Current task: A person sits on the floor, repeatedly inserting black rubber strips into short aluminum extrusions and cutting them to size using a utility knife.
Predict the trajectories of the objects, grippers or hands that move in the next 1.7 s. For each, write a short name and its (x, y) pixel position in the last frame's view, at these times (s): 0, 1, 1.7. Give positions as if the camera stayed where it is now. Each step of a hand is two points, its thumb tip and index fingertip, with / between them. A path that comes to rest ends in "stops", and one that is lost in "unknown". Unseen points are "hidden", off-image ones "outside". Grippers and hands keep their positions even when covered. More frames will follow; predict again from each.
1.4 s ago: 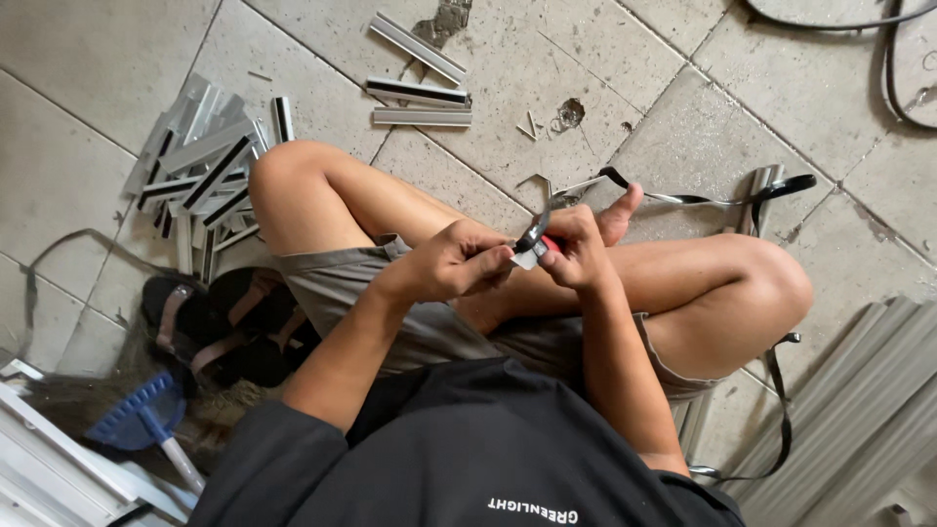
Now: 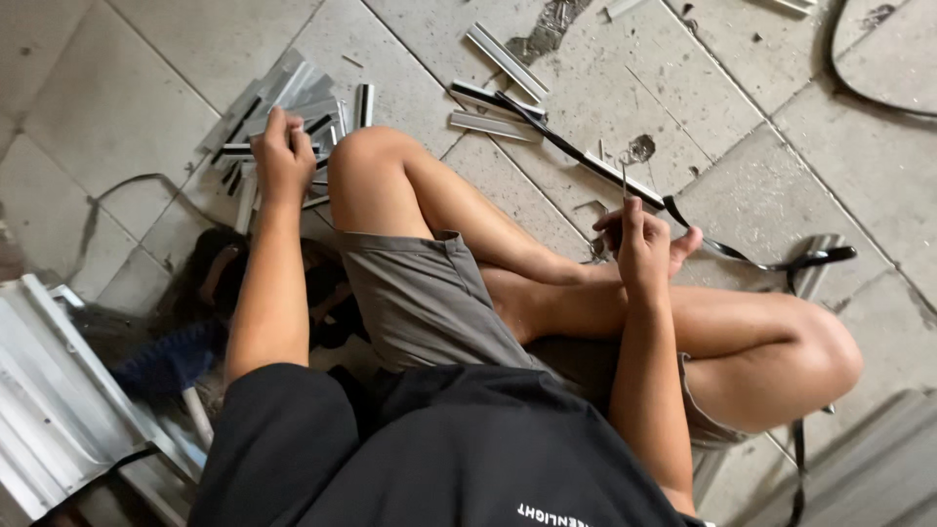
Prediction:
red utility knife: (622, 205) (697, 235) (711, 251)
long black rubber strip: (710, 244) (771, 235) (792, 253)
left hand: (293, 120)/(296, 128) (651, 174)/(656, 161) (626, 178)/(643, 167)
right hand: (635, 195)/(596, 231) (697, 200)/(694, 204) (730, 210)/(710, 222)

